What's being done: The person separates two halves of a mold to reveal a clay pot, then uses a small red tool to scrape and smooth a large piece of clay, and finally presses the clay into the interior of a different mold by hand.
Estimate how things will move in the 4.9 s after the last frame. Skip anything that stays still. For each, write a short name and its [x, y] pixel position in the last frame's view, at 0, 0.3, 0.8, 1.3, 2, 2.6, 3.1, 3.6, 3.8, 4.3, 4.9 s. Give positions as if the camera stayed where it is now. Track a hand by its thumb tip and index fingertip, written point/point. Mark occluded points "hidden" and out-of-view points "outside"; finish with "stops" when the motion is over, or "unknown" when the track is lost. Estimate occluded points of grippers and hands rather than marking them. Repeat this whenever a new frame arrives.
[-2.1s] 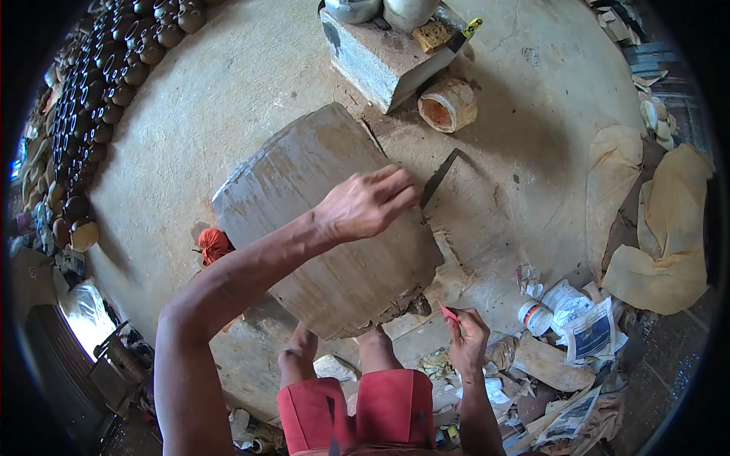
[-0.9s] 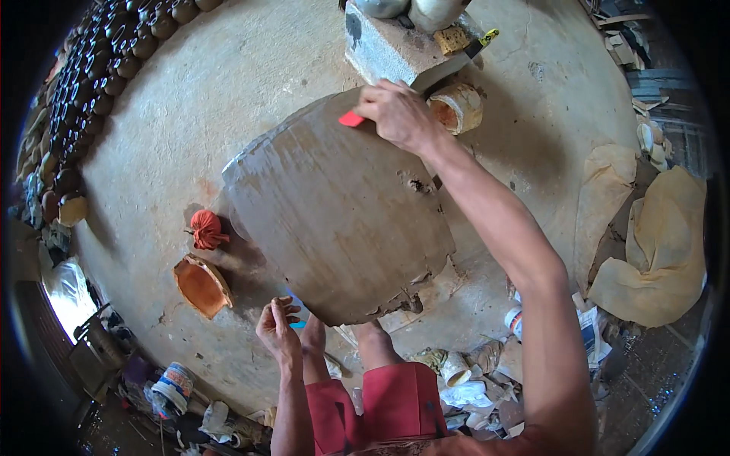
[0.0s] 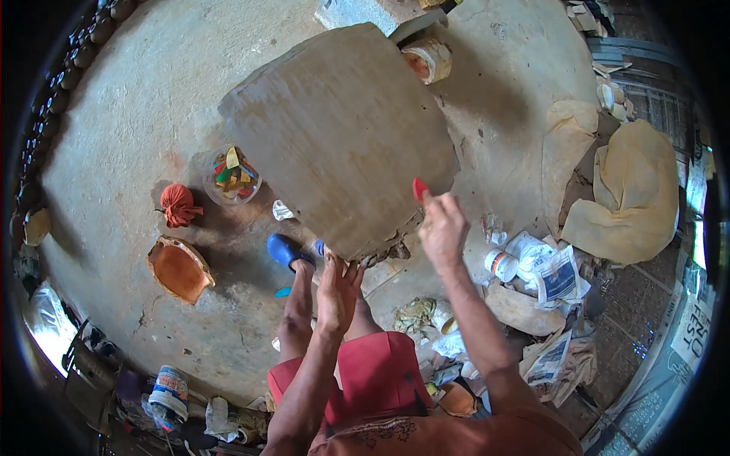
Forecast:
small red plastic scraper: [420, 189] [339, 254] [452, 118] [285, 104] [318, 256] hidden hidden hidden hidden hidden [284, 228]
long black bow wire cutter: [460, 96] [460, 96] [460, 96] [460, 96] [460, 96] [460, 96] [505, 108] [608, 71] [617, 68] [574, 8] outside
left hand: [328, 258]/[342, 242] [304, 259]/[353, 249] [286, 294]/[296, 272] [267, 302]/[273, 281] [243, 292]/[241, 276] [255, 276]/[246, 265] [340, 143]/[302, 114] [483, 57]/[483, 62] [483, 60]/[482, 67] [519, 215]/[518, 221] [220, 166]/[205, 83]
right hand: [432, 209]/[425, 194] [352, 277]/[347, 264] [439, 123]/[446, 128] [265, 117]/[256, 115] [322, 271]/[323, 257] [430, 129]/[442, 128] [449, 161]/[446, 160] [472, 248]/[487, 227] [478, 255]/[496, 234] [532, 184]/[529, 167] [477, 77]/[466, 56]

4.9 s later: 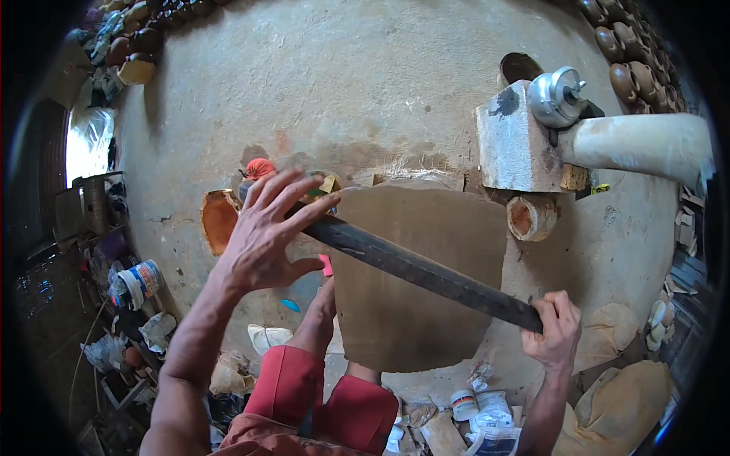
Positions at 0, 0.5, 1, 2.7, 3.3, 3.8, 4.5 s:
long black bow wire cutter: [422, 271] [391, 209] [379, 210] [402, 222] [407, 257] [410, 321] [402, 377]
left hand: [309, 258]/[337, 194] [290, 217]/[294, 196] [282, 222]/[289, 202] [305, 221]/[310, 207] [306, 252]/[316, 242] [318, 311]/[324, 303] [328, 362]/[334, 356]
right hand: [533, 320]/[540, 303] [525, 228]/[518, 204] [515, 225]/[499, 200] [535, 241]/[530, 224] [533, 266]/[528, 253] [520, 324]/[518, 314] [481, 390]/[483, 380]

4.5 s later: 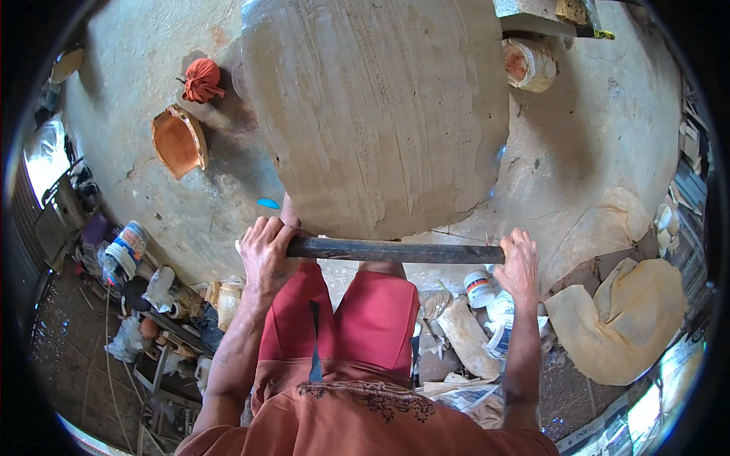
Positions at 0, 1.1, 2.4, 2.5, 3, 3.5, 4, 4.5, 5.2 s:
long black bow wire cutter: [395, 251] [507, 137] hidden hidden hidden hidden hidden hidden hidden
large clay slab: [376, 108] [376, 108] [391, 93] [385, 94] [395, 98] [368, 137] [192, 342] [164, 197] [158, 174]
left hand: [293, 246]/[296, 236] [339, 278]/[344, 255] [371, 235]/[401, 195] [363, 229]/[397, 191] [404, 213]/[427, 155] [413, 358]/[534, 157] [128, 381]/[137, 336] [126, 245]/[133, 188] [139, 197]/[150, 160]
right hand: [503, 266]/[504, 251] [492, 136]/[484, 138] [438, 215]/[447, 219] [439, 217]/[452, 216] [355, 219]/[364, 190] [293, 271]/[306, 234] [200, 301]/[223, 270] [172, 214]/[190, 193] [140, 182]/[147, 159]

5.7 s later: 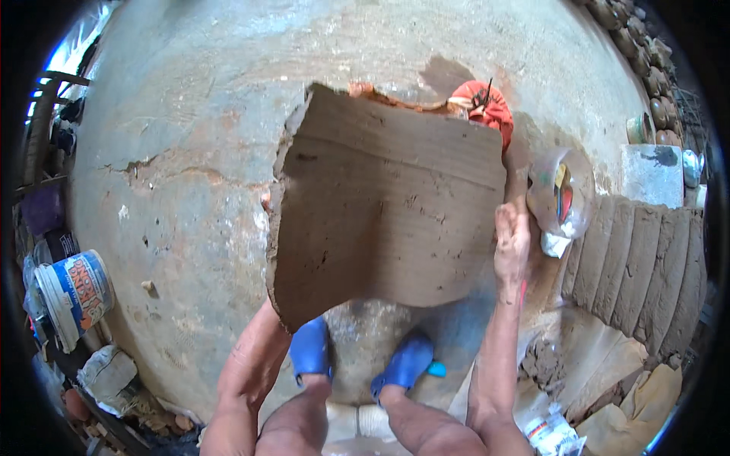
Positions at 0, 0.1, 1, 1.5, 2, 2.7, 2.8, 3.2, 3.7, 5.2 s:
large clay slab: [382, 211] [379, 204] [398, 201] [388, 198] [387, 197] [377, 196] [384, 192] [389, 181] [383, 256] [347, 392]
orange-stained plaster mold half: [388, 100] [388, 100] [388, 100] [388, 100] [388, 100] [388, 100] [388, 100] [386, 87] [370, 173] [328, 352]
left hand: [290, 194]/[322, 176] [282, 185]/[318, 174] [335, 212]/[335, 131] [313, 187]/[310, 121] [323, 172]/[300, 118] [290, 160]/[266, 112] [276, 134]/[271, 110] [298, 156]/[293, 134] [298, 243]/[281, 206] [279, 356]/[242, 317]
right hand: [501, 208]/[506, 201] [479, 212]/[482, 202] [458, 209]/[479, 188] [456, 204]/[473, 191] [467, 194]/[495, 184] [477, 202]/[491, 158] [504, 190]/[503, 164] [456, 243]/[451, 233] [442, 327]/[448, 311] [377, 378]/[416, 350]

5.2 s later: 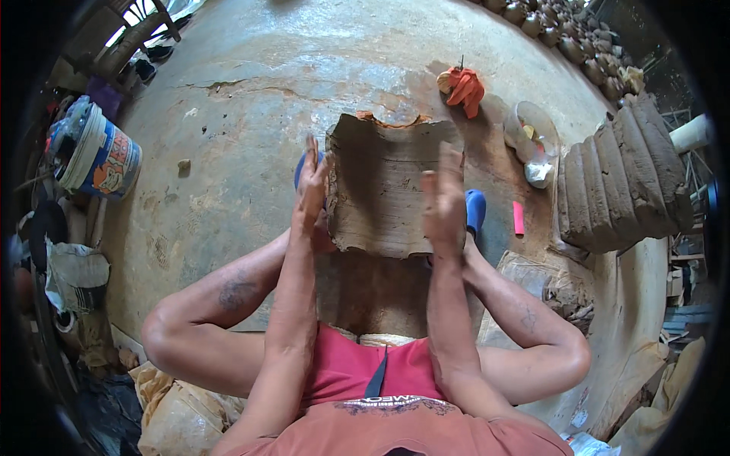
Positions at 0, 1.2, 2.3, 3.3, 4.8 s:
large clay slab: [388, 188] [417, 168] [420, 159] [417, 174] [419, 186]
orange-stained plaster mold half: [384, 120] [398, 108] [407, 107] [410, 116] [412, 120]
left hand: [331, 153]/[308, 135] [361, 160]/[355, 130] [366, 162]/[358, 133] [366, 153]/[368, 126] [451, 166]/[425, 139]
right hand: [418, 175]/[451, 145] [383, 135]/[407, 114] [405, 87]/[399, 72] [384, 169]/[394, 137] [507, 176]/[507, 161]

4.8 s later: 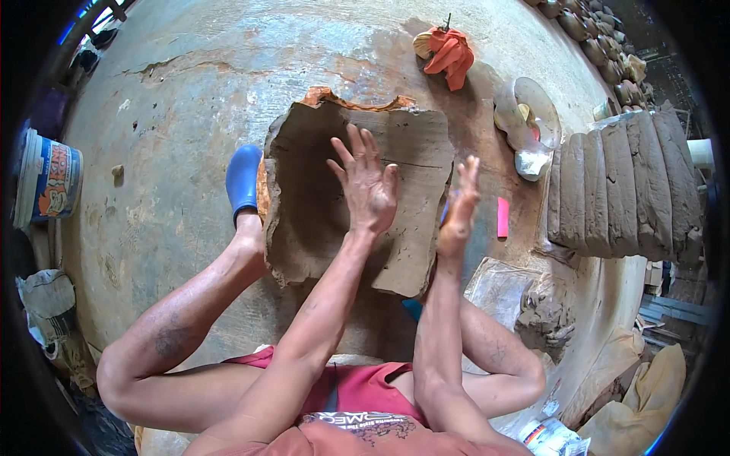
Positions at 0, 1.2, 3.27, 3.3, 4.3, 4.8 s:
large clay slab: [354, 199] [351, 190] [351, 189] [350, 193] [366, 190] [346, 189]
orange-stained plaster mold half: [348, 104] [352, 101] [339, 95] [338, 97] [340, 113] [320, 118]
left hand: [400, 166]/[366, 130] [410, 126]/[362, 93] [426, 220]/[404, 168] [429, 219]/[406, 164] [264, 154]/[267, 134] [245, 157]/[270, 135]
right hand: [476, 191]/[477, 163] [480, 200]/[464, 158] [422, 167]/[439, 120] [419, 156]/[436, 114] [318, 178]/[328, 140] [296, 146]/[316, 103]

